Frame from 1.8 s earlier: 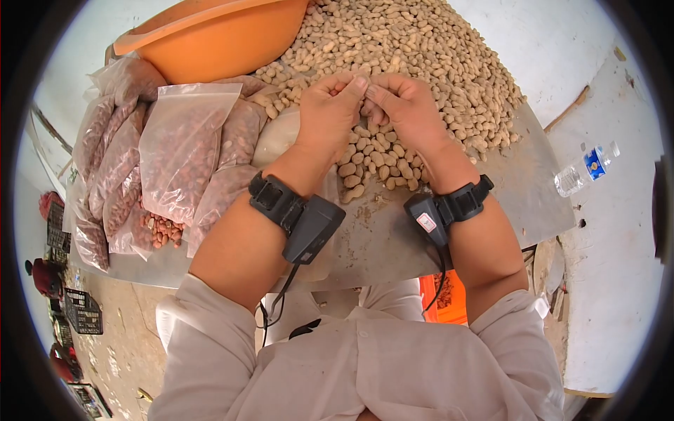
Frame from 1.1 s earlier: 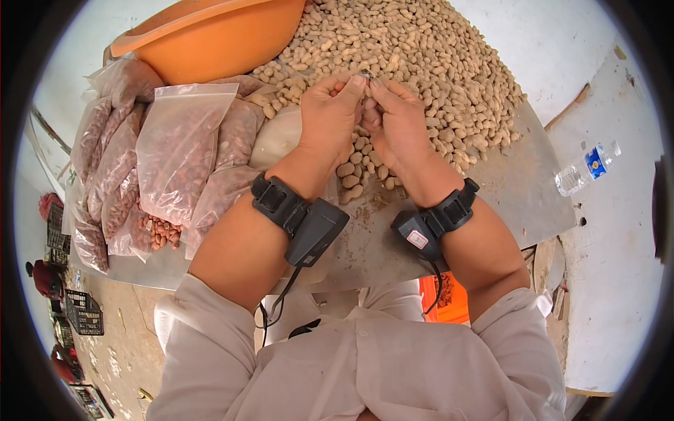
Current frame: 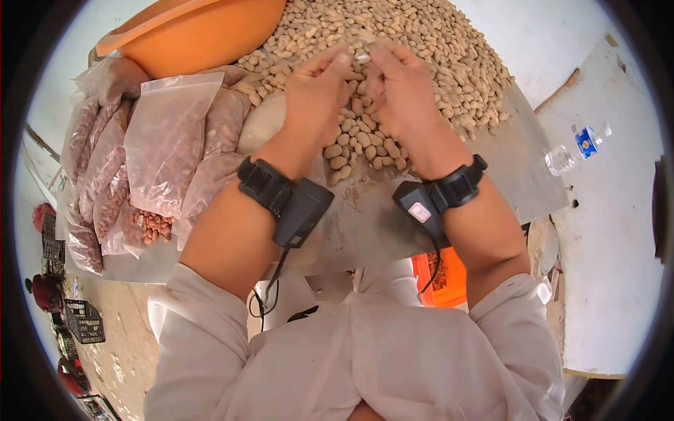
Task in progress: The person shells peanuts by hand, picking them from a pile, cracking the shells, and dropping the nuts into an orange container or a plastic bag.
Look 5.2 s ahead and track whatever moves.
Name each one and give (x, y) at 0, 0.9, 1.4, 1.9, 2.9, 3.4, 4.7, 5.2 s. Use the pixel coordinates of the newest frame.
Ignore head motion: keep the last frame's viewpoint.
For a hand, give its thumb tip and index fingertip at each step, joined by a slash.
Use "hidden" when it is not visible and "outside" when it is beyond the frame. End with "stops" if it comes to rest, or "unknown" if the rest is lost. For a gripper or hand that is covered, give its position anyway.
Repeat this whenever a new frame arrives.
partly filled clear plastic bag: (214, 183) (214, 183) (214, 183) (214, 183) (246, 185) (266, 226) (232, 200) (237, 191)
handful of red peanut kernels: hidden hidden (429, 158) (422, 167) (410, 183) (403, 187) (388, 190) (381, 207)
left hand: (347, 58)/(349, 47) (335, 28)/(340, 34) (450, 172)/(443, 160) (445, 161)/(444, 149) (355, 230)/(336, 211) (318, 194)/(323, 188) (341, 224)/(307, 196) (324, 205)/(331, 169)
right hand: (377, 48)/(364, 48) (512, 229)/(500, 231) (439, 141)/(419, 134) (422, 150)/(416, 165) (414, 153)/(410, 149) (402, 149)/(398, 150) (386, 158)/(378, 151) (370, 175)/(363, 169)

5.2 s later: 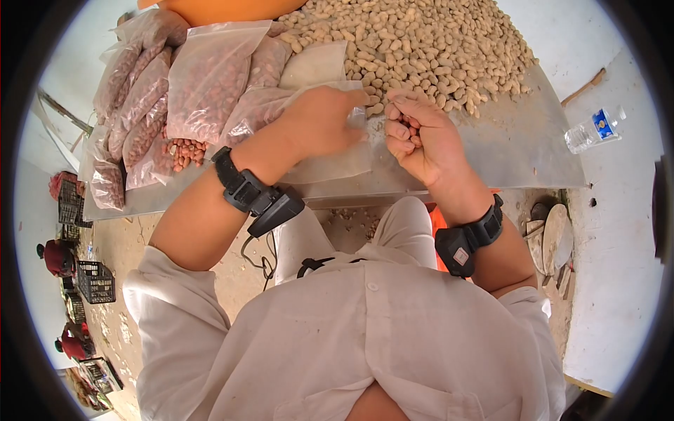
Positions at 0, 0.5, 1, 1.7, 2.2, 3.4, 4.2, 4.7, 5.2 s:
partly filled clear plastic bag: (276, 118) (291, 146) (315, 152) (312, 149) (310, 153) (283, 118) (307, 121) (262, 112) (262, 112)
handful of red peanut kernels: (411, 127) (430, 121) (428, 122) (413, 117) (379, 99) hidden hidden hidden hidden
left hand: (358, 130)/(367, 99) (344, 123)/(359, 106) (337, 116)/(361, 96) (340, 103)/(353, 94) (335, 100)/(342, 97) (249, 46)/(251, 38) (327, 45)/(339, 31) (478, 82)/(489, 73) (402, 36)/(403, 31)
right hand: (402, 99)/(396, 93) (428, 92)/(420, 88) (427, 96)/(418, 91) (407, 87)/(398, 87) (372, 71)/(372, 78) (326, 34)/(298, 37) (393, 114)/(376, 105) (403, 98)/(387, 90) (452, 103)/(436, 97)

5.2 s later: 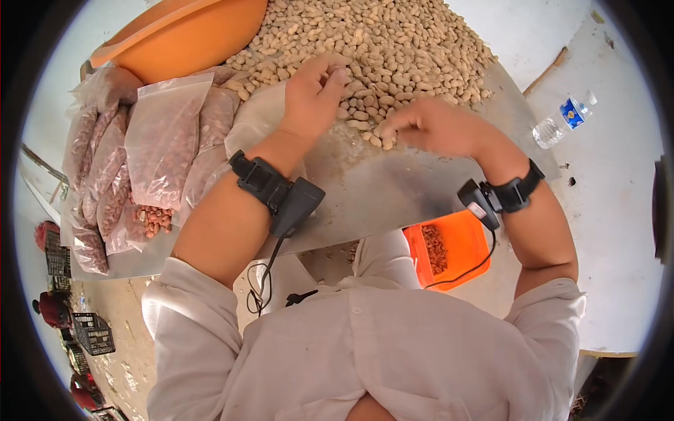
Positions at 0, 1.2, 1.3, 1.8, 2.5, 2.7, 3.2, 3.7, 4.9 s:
peanut pod: hidden hidden hidden (380, 104) (364, 75) (362, 75) (360, 79) (357, 79) (351, 79)
left hand: (343, 72)/(344, 65) (340, 107)/(342, 103) (345, 103)/(348, 96) (349, 110)/(353, 105) (353, 81)/(357, 74) (355, 81)/(358, 74) (354, 83)/(354, 76) (355, 82)/(357, 77) (339, 72)/(350, 79)
right hand: (404, 138)/(386, 134) (420, 119)/(413, 100) (416, 113)/(410, 99) (393, 109)/(385, 103) (369, 80)/(361, 66) (367, 80)/(359, 70) (366, 81)/(359, 77) (364, 81)/(356, 73) (360, 82)/(351, 70)

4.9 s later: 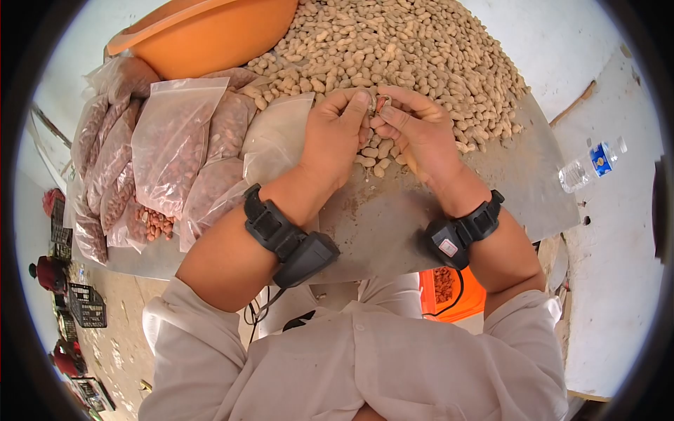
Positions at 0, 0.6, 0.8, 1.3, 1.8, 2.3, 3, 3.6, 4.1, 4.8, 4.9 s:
peanut pod: (378, 104) (362, 120) (376, 112) (414, 122) hidden hidden hidden hidden hidden hidden hidden
peanut pod: hidden hidden hidden hidden (381, 135) (392, 103) (383, 115) (389, 110) (384, 119) (387, 113) (388, 113)
left hand: (365, 95)/(377, 104) (363, 108)/(372, 113) (372, 101)/(378, 114) (351, 107)/(356, 86) (347, 112)/(350, 86) (385, 109)/(383, 99) (386, 117)/(386, 119) (387, 118)/(391, 105) (385, 120)/(381, 116) (381, 108)/(392, 104) (382, 111)/(392, 107)
right hand: (388, 109)/(380, 94) (379, 124)/(372, 107) (379, 119)/(375, 99) (408, 105)/(401, 98) (384, 139)/(384, 133) (404, 102)/(395, 95) (392, 115)/(376, 101) (401, 102)/(387, 86) (386, 123)/(373, 101) (398, 108)/(381, 95) (398, 107)/(383, 95)

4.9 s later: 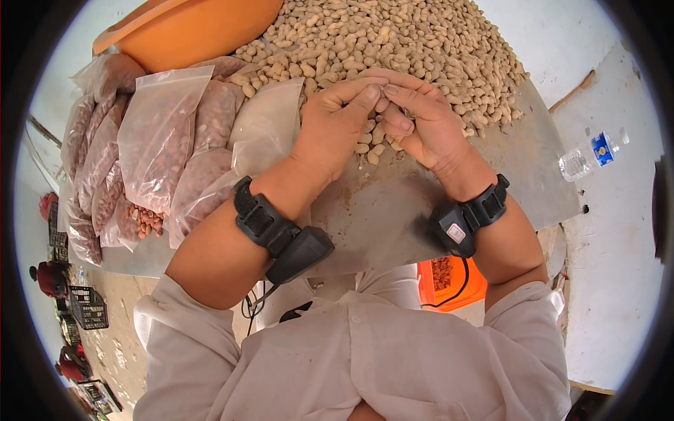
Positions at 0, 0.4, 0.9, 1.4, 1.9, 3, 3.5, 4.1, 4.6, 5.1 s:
peanut pod: (381, 95) (382, 96) (381, 91) (384, 91) (391, 113) (381, 117) (386, 122) (396, 113) hidden hidden
left hand: (375, 93)/(386, 89) (375, 98)/(383, 93) (372, 87)/(382, 84) (365, 83)/(371, 83) (382, 105)/(382, 100) (382, 92)/(384, 90) (387, 98)/(387, 93) (353, 73)/(358, 81) (329, 71)/(335, 71) (346, 79)/(352, 71)
right hand: (393, 89)/(375, 76) (391, 90)/(374, 75) (396, 89)/(377, 68) (401, 77)/(378, 78) (390, 83)/(374, 95) (377, 97)/(368, 94) (376, 104)/(369, 101) (388, 98)/(383, 92) (397, 111)/(386, 108) (383, 125)/(378, 116)

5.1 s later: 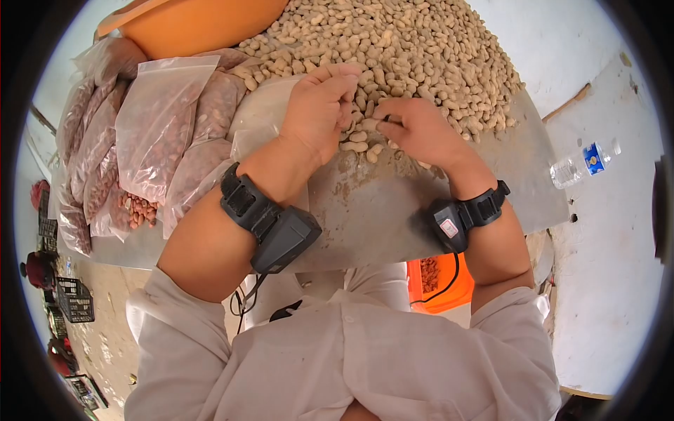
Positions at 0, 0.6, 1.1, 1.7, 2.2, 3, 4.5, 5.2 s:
peanut pod: (374, 123) (377, 81) (379, 91) (380, 88) (382, 88) (374, 97) (410, 92) hidden
left hand: (353, 77)/(358, 71) (382, 83)/(384, 85) (380, 91)/(378, 90) (375, 90)/(371, 94) (363, 83)/(376, 81) (365, 90)/(374, 94) (350, 72)/(362, 73) (346, 72)/(359, 72)
right hand: (384, 125)/(379, 116) (386, 98)/(371, 92) (381, 103)/(378, 102) (386, 96)/(382, 116) (396, 86)/(387, 93) (385, 93)/(378, 95) (413, 77)/(404, 76) (378, 163)/(372, 150)

